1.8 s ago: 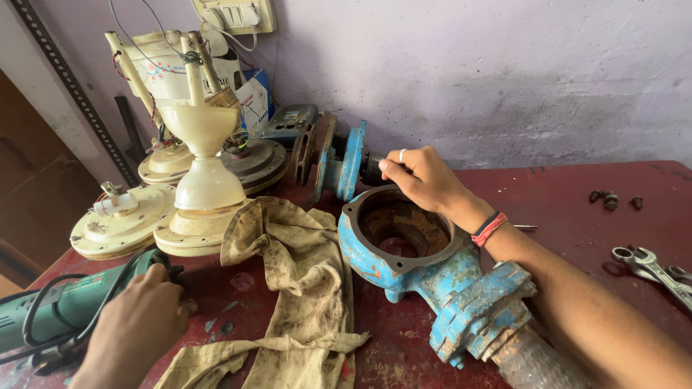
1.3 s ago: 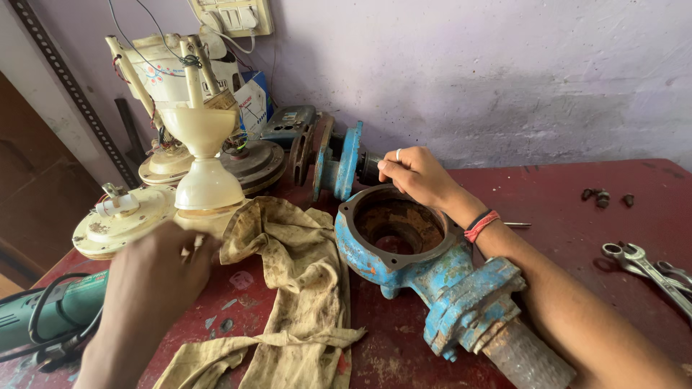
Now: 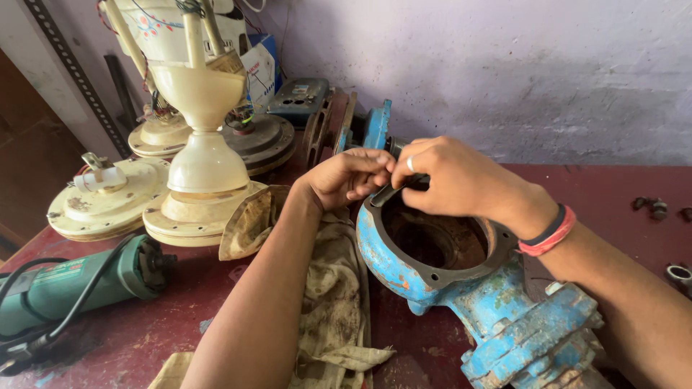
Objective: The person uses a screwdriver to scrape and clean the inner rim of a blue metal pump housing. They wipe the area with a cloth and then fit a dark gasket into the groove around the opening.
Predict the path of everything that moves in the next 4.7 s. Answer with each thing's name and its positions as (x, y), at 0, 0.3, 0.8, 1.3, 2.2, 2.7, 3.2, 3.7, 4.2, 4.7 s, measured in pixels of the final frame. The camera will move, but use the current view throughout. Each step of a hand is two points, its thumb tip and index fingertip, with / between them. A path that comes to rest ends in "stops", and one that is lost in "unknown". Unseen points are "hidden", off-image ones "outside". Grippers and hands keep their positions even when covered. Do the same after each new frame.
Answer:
green sandpaper strip: (391, 190) (374, 192) (384, 187) (378, 186) (384, 174) (390, 190) (367, 193) (361, 191) hidden hidden
left hand: (384, 161)/(388, 173) (366, 163)/(379, 165) (358, 173)/(374, 175) (357, 168)/(374, 175) (350, 168)/(369, 176) (378, 161)/(398, 167) (381, 104)/(435, 130) (378, 104)/(435, 130) (380, 106)/(437, 131) (383, 107)/(439, 132)
right hand: (405, 192)/(399, 183) (392, 196)/(380, 185) (403, 190)/(393, 187) (400, 193)/(398, 191) (402, 185)/(417, 192) (388, 200)/(379, 191) (390, 208)/(376, 202) (382, 202)/(377, 192) (391, 193)/(386, 183) (389, 204)/(381, 196)

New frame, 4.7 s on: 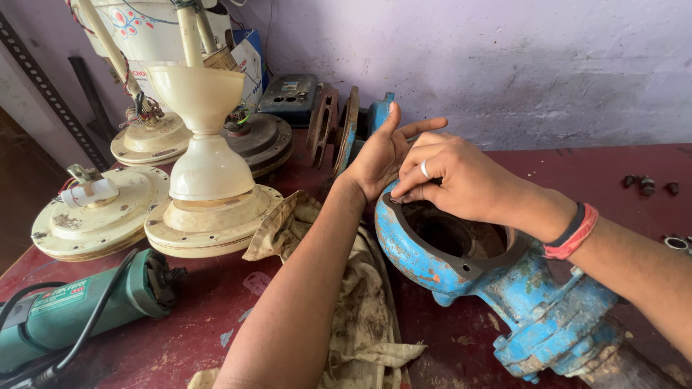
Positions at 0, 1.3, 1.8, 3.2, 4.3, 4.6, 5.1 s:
green sandpaper strip: hidden (397, 183) hidden hidden (387, 209) hidden hidden
left hand: (392, 99)/(446, 121) (384, 96)/(443, 113) (387, 97)/(445, 117) (387, 95)/(446, 115) (431, 158)/(442, 167) stops
right hand: (409, 196)/(401, 189) (402, 186)/(405, 178) (406, 180)/(412, 172) (402, 182)/(409, 178) (395, 199)/(401, 195) (398, 192)/(411, 190) (396, 194)/(408, 194)

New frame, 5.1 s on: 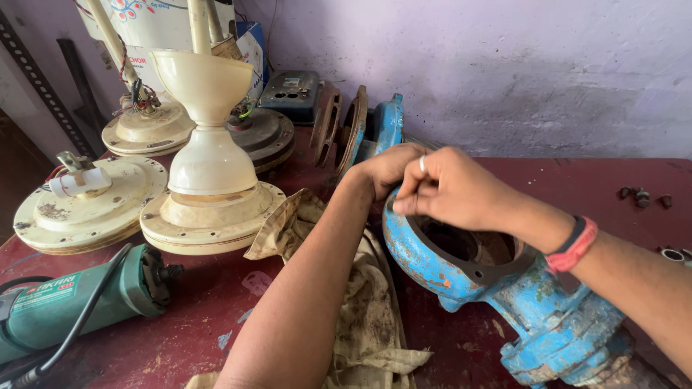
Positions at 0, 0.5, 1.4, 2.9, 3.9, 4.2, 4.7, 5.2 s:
green sandpaper strip: hidden hidden hidden (457, 266) (447, 260) (465, 253) (464, 247) (508, 164)
left hand: (433, 164)/(444, 170) (438, 135)/(448, 160) (433, 125)/(450, 160) (446, 173)/(468, 169) (447, 170)/(467, 162) (447, 173)/(467, 172) (446, 174)/(467, 171) (436, 111)/(463, 139)
right hand: (404, 199)/(416, 199) (400, 195)/(410, 194) (405, 188)/(416, 188) (459, 270)/(494, 262) (442, 269)/(483, 258) (406, 235)/(440, 231) (420, 234)/(454, 237) (493, 157)/(499, 151)

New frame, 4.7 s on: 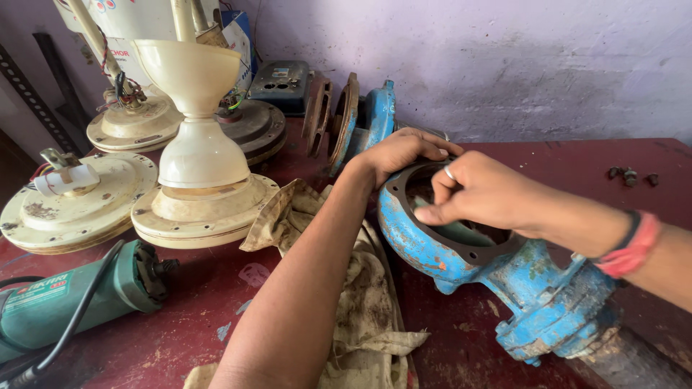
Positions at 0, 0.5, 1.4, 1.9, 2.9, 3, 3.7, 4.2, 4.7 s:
green sandpaper strip: (460, 230) (500, 146) (487, 169) (514, 177) (520, 182) (534, 186) (524, 179) (523, 181) (527, 194)
left hand: (440, 159)/(460, 156) (428, 95)/(455, 123) (420, 89)/(445, 120) (432, 102)/(451, 127) (435, 158)/(456, 155) (435, 158)/(455, 154) (442, 164)/(454, 158) stops
right hand: (416, 219)/(449, 220) (485, 140)/(491, 134) (452, 166)/(470, 169) (475, 179)/(491, 177) (477, 179)/(495, 180) (484, 186)/(505, 185) (479, 171)/(481, 170) (470, 173)/(484, 176) (470, 175)/(490, 182)

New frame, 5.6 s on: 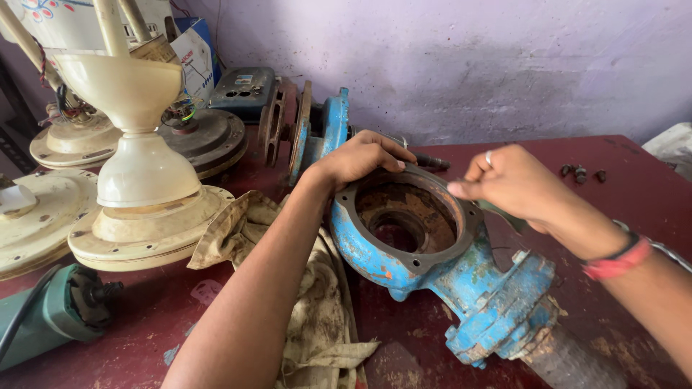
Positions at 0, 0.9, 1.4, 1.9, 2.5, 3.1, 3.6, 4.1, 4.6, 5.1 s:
green sandpaper strip: (497, 212) (480, 203) (465, 196) (482, 200) (459, 184) (471, 200) (491, 218) (510, 234) (503, 222) (485, 201)
left hand: (398, 169)/(413, 162) (396, 166)/(413, 161) (386, 157)/(411, 159) (390, 155)/(413, 158) (388, 157)/(413, 159) (388, 158)/(413, 160) stops
right hand: (451, 191)/(469, 198) (444, 185)/(464, 188) (425, 179)/(445, 181) (442, 184)/(459, 186) (420, 166)/(435, 168) (440, 175)/(452, 180) (459, 197)/(476, 203) (475, 206)/(495, 214) (464, 199)/(485, 207) (445, 182)/(462, 185)

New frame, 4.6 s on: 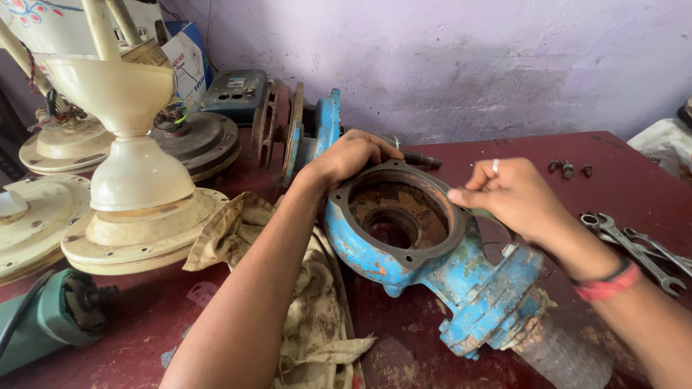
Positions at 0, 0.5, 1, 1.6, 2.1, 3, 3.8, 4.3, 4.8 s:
green sandpaper strip: (487, 215) (470, 196) (500, 214) (501, 206) (494, 208) (495, 209) (493, 205) (504, 187) (520, 209)
stained beige cloth: (314, 290) (314, 290) (314, 290) (314, 290) (296, 326) (364, 264) (365, 267) (393, 244) (396, 279)
left hand: (371, 160)/(397, 159) (375, 162)/(399, 158) (373, 164)/(398, 160) (339, 124)/(345, 122) (272, 238)/(280, 218) (410, 179)/(421, 182) (408, 176)/(407, 174) (405, 102)/(427, 124) (475, 169)/(476, 185)
right hand: (449, 195)/(469, 201) (431, 178)/(448, 181) (472, 191)/(481, 203) (487, 174)/(492, 177) (483, 173)/(488, 174) (488, 174)/(490, 180) (487, 170)/(491, 176) (509, 154)/(504, 155) (523, 172)/(522, 171)

